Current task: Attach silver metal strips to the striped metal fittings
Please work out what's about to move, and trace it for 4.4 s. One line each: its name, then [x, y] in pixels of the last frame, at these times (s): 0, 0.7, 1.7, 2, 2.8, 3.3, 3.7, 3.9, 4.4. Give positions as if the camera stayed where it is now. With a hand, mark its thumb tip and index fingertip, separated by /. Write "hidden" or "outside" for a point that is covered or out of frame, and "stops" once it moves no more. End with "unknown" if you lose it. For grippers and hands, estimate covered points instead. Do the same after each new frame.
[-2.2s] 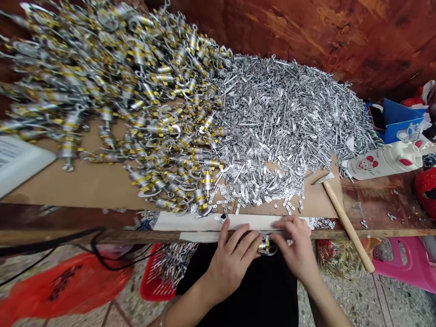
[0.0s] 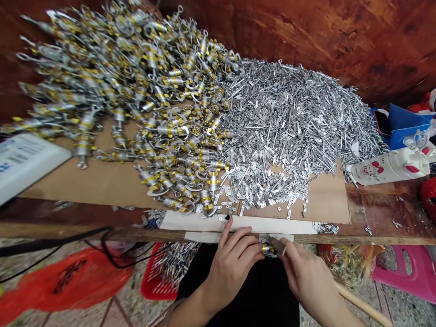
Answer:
wooden-handled hammer: [327, 282] [362, 229] [354, 224] stops
yellow-striped metal fitting: [206, 200] [206, 200] [259, 236] [261, 246] [261, 249] [262, 251] [265, 248] stops
small silver metal strip: hidden hidden hidden [270, 240] [265, 247] [266, 246] hidden hidden hidden
left hand: [261, 250]/[263, 248] [194, 269]/[202, 267] [249, 242]/[262, 232] [255, 252]/[262, 237] [255, 249]/[261, 252] [261, 258]/[265, 246] [265, 251]/[266, 239] [265, 248]/[266, 236] [262, 248]/[266, 242]
right hand: [288, 256]/[277, 243] [335, 195]/[339, 187] [294, 216]/[291, 222] [276, 244]/[268, 248] [271, 247]/[270, 246] [273, 244]/[268, 251] [278, 198]/[271, 199] [284, 179]/[278, 184] [251, 225]/[251, 191]

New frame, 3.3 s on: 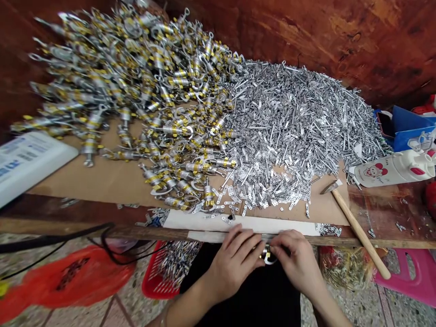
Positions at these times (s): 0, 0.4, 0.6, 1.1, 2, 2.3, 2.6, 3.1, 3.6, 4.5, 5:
wooden-handled hammer: [356, 225] [356, 225] [356, 225] [356, 225] [356, 225] [356, 225] [356, 225] [356, 225] [357, 224] [338, 264] [354, 224]
left hand: [262, 260]/[267, 247] [267, 252]/[267, 240] [266, 250]/[267, 238] [264, 250]/[268, 244] [265, 251]/[267, 246] [265, 250]/[266, 246] [265, 251]/[266, 246] [264, 250]/[264, 249] [265, 250]/[266, 248] [264, 250]/[268, 248] [261, 256]/[270, 254]
right hand: [274, 245]/[269, 252] [280, 199]/[273, 201] [286, 180]/[280, 185] [253, 226]/[253, 192] [265, 203]/[265, 207] [271, 210]/[270, 210] [271, 211]/[270, 214] [274, 242]/[263, 239] [334, 195]/[344, 189] [309, 230]/[301, 219] [291, 204]/[288, 204]

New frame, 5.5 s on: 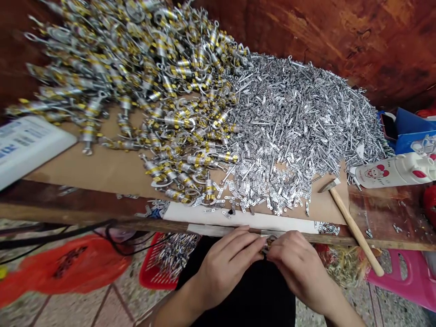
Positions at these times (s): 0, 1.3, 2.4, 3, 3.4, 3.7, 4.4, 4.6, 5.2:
wooden-handled hammer: [353, 224] [353, 224] [352, 223] [318, 272] [360, 237] [353, 230] stops
left hand: [258, 253]/[266, 243] [264, 246]/[267, 235] [262, 245]/[265, 244] [263, 246]/[265, 244] [256, 246]/[265, 248] [250, 252]/[261, 252] [252, 245]/[258, 245] [253, 244]/[258, 245] [260, 251]/[264, 238]
right hand: [274, 257]/[267, 264] [287, 215]/[287, 213] [333, 190]/[336, 191] [286, 254]/[277, 235] [341, 196]/[341, 185] [267, 207]/[269, 205] [271, 246]/[268, 239] [275, 246]/[268, 244] [268, 237]/[268, 241]

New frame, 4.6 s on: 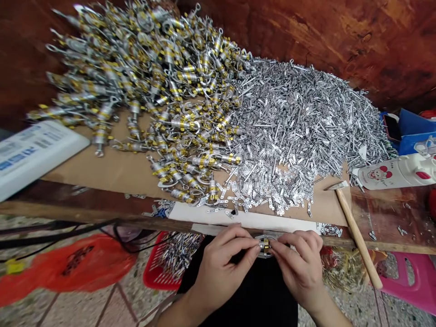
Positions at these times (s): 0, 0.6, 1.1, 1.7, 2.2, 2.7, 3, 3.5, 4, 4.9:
wooden-handled hammer: [355, 233] [355, 233] [355, 233] [355, 233] [355, 233] [323, 276] [316, 277] [367, 242] [364, 227] [364, 227]
yellow-striped metal fitting: [263, 246] [264, 246] [265, 245] [263, 243] [266, 244] [265, 245] [266, 243] [210, 259] hidden hidden
yellow-striped metal fitting: [213, 188] [213, 188] [213, 188] [213, 188] [213, 188] [213, 188] [213, 188] [213, 188] [211, 186] [262, 232]
left hand: [256, 244]/[261, 245] [262, 251]/[266, 239] [259, 245]/[266, 239] [259, 245]/[263, 246] [259, 244]/[263, 246] [258, 244]/[263, 246] [259, 244]/[263, 245] [199, 265]/[212, 263] [202, 191]/[225, 186] [258, 236]/[269, 221]
right hand: [277, 246]/[270, 244] [270, 237]/[270, 242] [267, 201]/[265, 203] [271, 237]/[268, 238] [324, 201]/[332, 200] [296, 256]/[284, 242] [289, 257]/[276, 242] [347, 198]/[352, 194] [335, 199]/[336, 191] [276, 240]/[264, 233]

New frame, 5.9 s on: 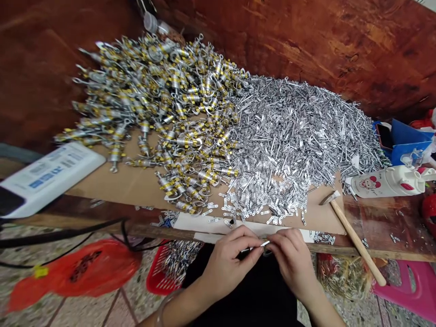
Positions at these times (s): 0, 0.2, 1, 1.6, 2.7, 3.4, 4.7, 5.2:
wooden-handled hammer: [354, 235] [354, 235] [354, 235] [354, 235] [354, 235] [352, 235] [352, 239] [341, 233]
left hand: [260, 246]/[266, 248] [259, 250]/[263, 255] [256, 251]/[262, 245] [255, 253]/[260, 249] [257, 253]/[261, 252] [256, 253]/[261, 254] [254, 252]/[263, 254] [254, 251]/[260, 239]
right hand: [271, 245]/[265, 240] [270, 250]/[266, 253] [265, 210]/[264, 213] [270, 257]/[262, 256] [274, 245]/[267, 245] [327, 204]/[337, 203] [333, 200]/[338, 193] [268, 229]/[266, 233]

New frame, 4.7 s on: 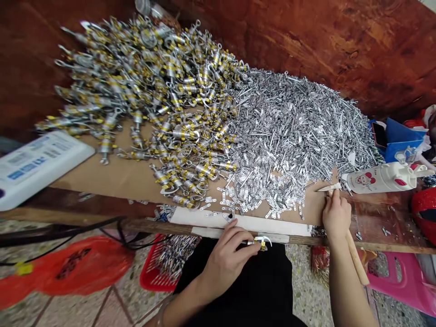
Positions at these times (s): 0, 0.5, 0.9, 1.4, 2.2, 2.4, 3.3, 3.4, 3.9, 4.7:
wooden-handled hammer: [347, 233] [339, 226] [339, 226] [339, 226] [339, 226] [339, 226] [339, 226] [339, 224] [321, 264] [347, 231]
left hand: [253, 245]/[262, 247] [254, 244]/[259, 233] [258, 243]/[262, 244] [259, 245]/[260, 251] [259, 247]/[262, 237] [258, 249]/[259, 242] [257, 248]/[258, 246] [257, 247]/[258, 246] [257, 247]/[258, 246] [258, 246]/[264, 245]
right hand: [330, 195]/[335, 190] [267, 223]/[266, 227] [267, 251]/[270, 239] [271, 244]/[267, 245] [259, 204]/[258, 206] [263, 217]/[261, 222] [299, 212]/[301, 208] [317, 199]/[327, 196] [298, 236]/[291, 224] [327, 200]/[328, 193]

